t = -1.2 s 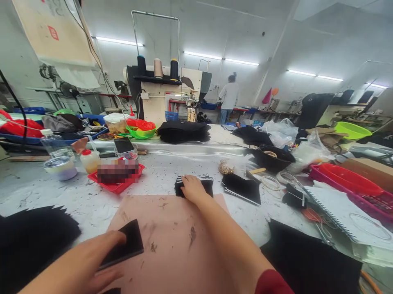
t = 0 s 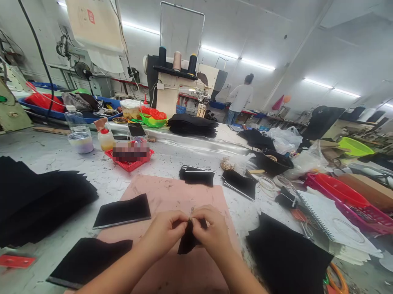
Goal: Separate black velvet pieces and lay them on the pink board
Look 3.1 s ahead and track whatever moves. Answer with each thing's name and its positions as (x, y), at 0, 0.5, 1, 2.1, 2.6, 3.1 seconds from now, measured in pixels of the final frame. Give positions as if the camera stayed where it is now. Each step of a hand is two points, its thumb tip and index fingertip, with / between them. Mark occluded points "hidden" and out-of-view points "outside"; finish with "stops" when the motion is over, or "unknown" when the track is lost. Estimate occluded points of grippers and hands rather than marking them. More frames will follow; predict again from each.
black velvet piece with grey edge strip: (123, 212) (123, 212) (123, 212) (134, 213) (182, 221) (187, 239)
small black velvet piece with taped edge: (190, 235) (198, 257) hidden (161, 181) stops
large black velvet panel: (289, 255) (289, 255) (289, 255) (258, 249) outside outside
left hand: (188, 223)/(190, 229) (191, 238)/(185, 246) unknown
right hand: (197, 219)/(194, 224) (272, 292)/outside (288, 262)/(282, 266) (256, 223)/(253, 222) (256, 293)/(246, 288) (192, 278)/(194, 284)

